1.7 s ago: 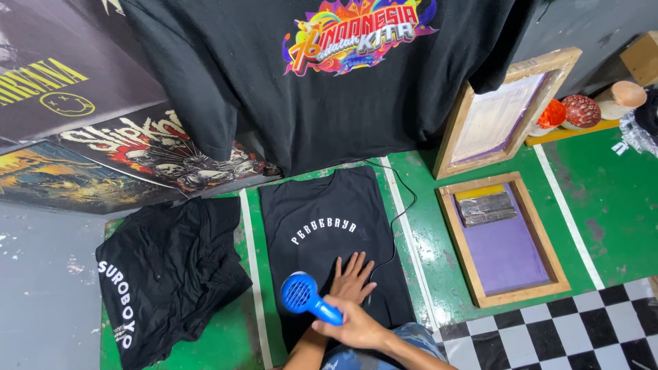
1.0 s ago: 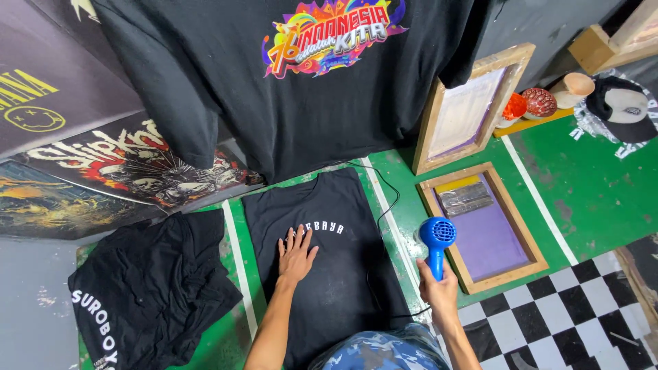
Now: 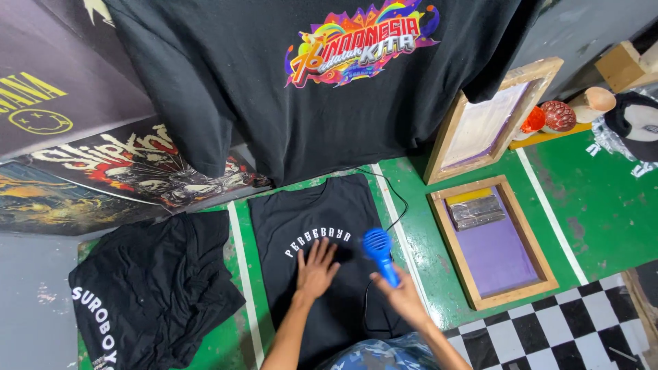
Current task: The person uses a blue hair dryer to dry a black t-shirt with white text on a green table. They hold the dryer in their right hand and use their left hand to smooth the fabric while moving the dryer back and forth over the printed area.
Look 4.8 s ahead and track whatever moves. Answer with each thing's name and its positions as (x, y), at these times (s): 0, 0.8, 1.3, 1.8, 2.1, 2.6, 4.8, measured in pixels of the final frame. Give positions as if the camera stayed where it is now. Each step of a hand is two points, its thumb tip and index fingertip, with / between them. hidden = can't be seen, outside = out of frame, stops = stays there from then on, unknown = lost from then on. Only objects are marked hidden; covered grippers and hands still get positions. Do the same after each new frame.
blue hair dryer: (379, 251) (314, 293) (399, 250) (377, 255) (316, 291) (424, 245) (396, 253)
left hand: (338, 266)/(332, 246) (376, 297)/(371, 271) (335, 256)/(330, 237) (354, 271)/(345, 255) (373, 289)/(370, 264) (335, 250)/(329, 231) (335, 245)/(329, 227)
right hand: (375, 278)/(375, 274) (323, 323)/(321, 314) (389, 276)/(391, 276) (371, 284)/(373, 281) (324, 319)/(322, 312) (409, 267)/(410, 271) (387, 278)/(391, 280)

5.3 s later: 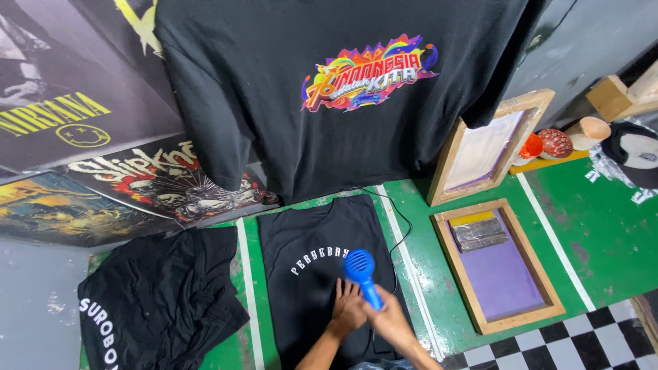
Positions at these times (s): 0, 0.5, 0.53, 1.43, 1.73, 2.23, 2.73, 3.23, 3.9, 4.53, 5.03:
blue hair dryer: (361, 272) (374, 274) (382, 271) (309, 300) (343, 283) (402, 271) (316, 298) (410, 268) (329, 285) (417, 261) (337, 262)
left hand: (368, 302)/(368, 284) (343, 284)/(343, 263) (340, 281)/(339, 260) (373, 310)/(368, 286) (352, 300)/(346, 268) (324, 266)/(313, 248) (361, 308)/(354, 286) (324, 270)/(317, 252) (362, 300)/(361, 280) (317, 263)/(309, 245) (357, 286)/(353, 270)
right hand: (361, 304)/(358, 297) (370, 302)/(372, 297) (378, 299)/(380, 296) (317, 331)/(320, 327) (345, 316)/(345, 307) (393, 296)/(396, 299) (323, 328)/(326, 327) (401, 293)/(403, 295) (334, 316)/(334, 314) (408, 284)/(410, 286) (343, 293)/(339, 282)

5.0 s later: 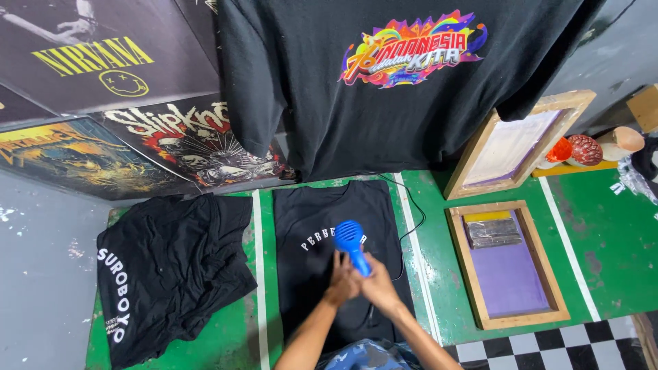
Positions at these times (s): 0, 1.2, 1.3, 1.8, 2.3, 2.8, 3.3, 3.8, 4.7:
blue hair dryer: (352, 243) (351, 238) (339, 246) (432, 237) (337, 248) (382, 243) (379, 245) (352, 257) (308, 283)
left hand: (365, 271)/(363, 254) (359, 267)/(355, 246) (359, 270)/(356, 252) (318, 245)/(315, 228) (363, 269)/(359, 252) (335, 257)/(335, 238) (342, 267)/(333, 247) (341, 274)/(335, 266) (369, 304)/(368, 278)
right hand: (354, 274)/(351, 263) (350, 261)/(353, 261) (338, 268)/(343, 268) (418, 258)/(422, 267) (339, 277)/(341, 264) (372, 268)/(377, 273) (366, 271)/(371, 274) (353, 285)/(353, 279) (330, 301)/(329, 291)

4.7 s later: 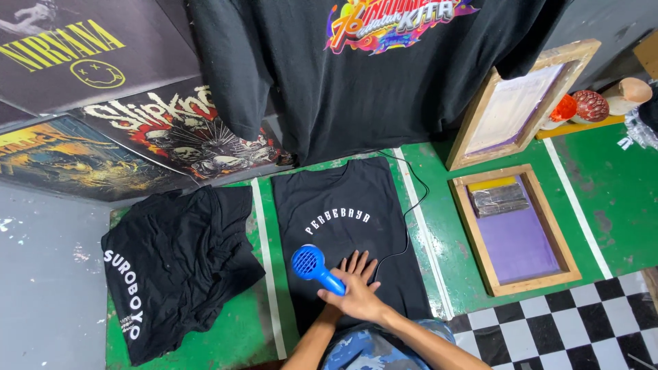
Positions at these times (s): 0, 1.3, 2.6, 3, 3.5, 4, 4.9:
blue hair dryer: (314, 267) (321, 259) (351, 236) (433, 217) (298, 270) (425, 209) (338, 240)
left hand: (378, 284)/(375, 259) (349, 272)/(346, 257) (344, 260)/(337, 244) (324, 243)/(312, 225) (372, 270)/(364, 245) (312, 240)/(302, 222) (338, 263)/(332, 249)
right hand: (338, 283)/(335, 274) (330, 288)/(332, 283) (352, 265)/(354, 260) (416, 237)/(421, 246) (327, 287)/(324, 279) (413, 233)/(415, 232) (341, 270)/(341, 261)

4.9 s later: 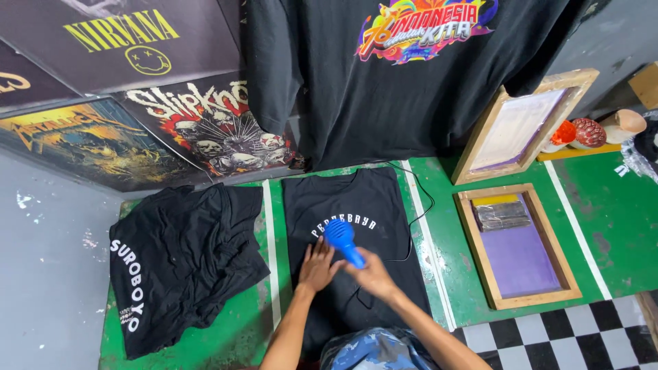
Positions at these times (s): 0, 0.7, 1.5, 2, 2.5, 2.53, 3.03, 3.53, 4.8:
blue hair dryer: (342, 239) (331, 244) (420, 223) (307, 262) (407, 228) (413, 227) (343, 245) (363, 239) (402, 229)
left hand: (339, 265)/(333, 251) (360, 270)/(356, 253) (327, 246)/(317, 227) (366, 277)/(361, 252) (328, 240)/(319, 221) (326, 238)/(317, 220) (366, 272)/(361, 255) (355, 254)/(350, 233) (340, 239)/(334, 221)
right hand: (344, 268)/(345, 260) (343, 268)/(342, 260) (404, 241)/(409, 249) (321, 281)/(324, 280) (399, 252)/(400, 248) (403, 251)/(405, 250) (347, 274)/(346, 266) (366, 264)/(364, 256) (395, 250)/(397, 248)

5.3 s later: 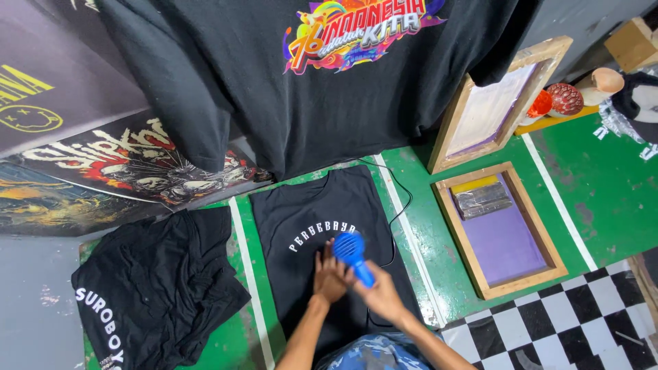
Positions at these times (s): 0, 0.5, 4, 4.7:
blue hair dryer: (352, 254) (362, 247) (380, 245) (345, 263)
left hand: (347, 272)/(336, 244) (348, 267)/(344, 256) (361, 259)/(361, 244) (381, 275)/(379, 252)
right hand: (353, 281)/(353, 275) (360, 274)/(361, 269) (375, 272)/(375, 264) (348, 289)/(348, 290)

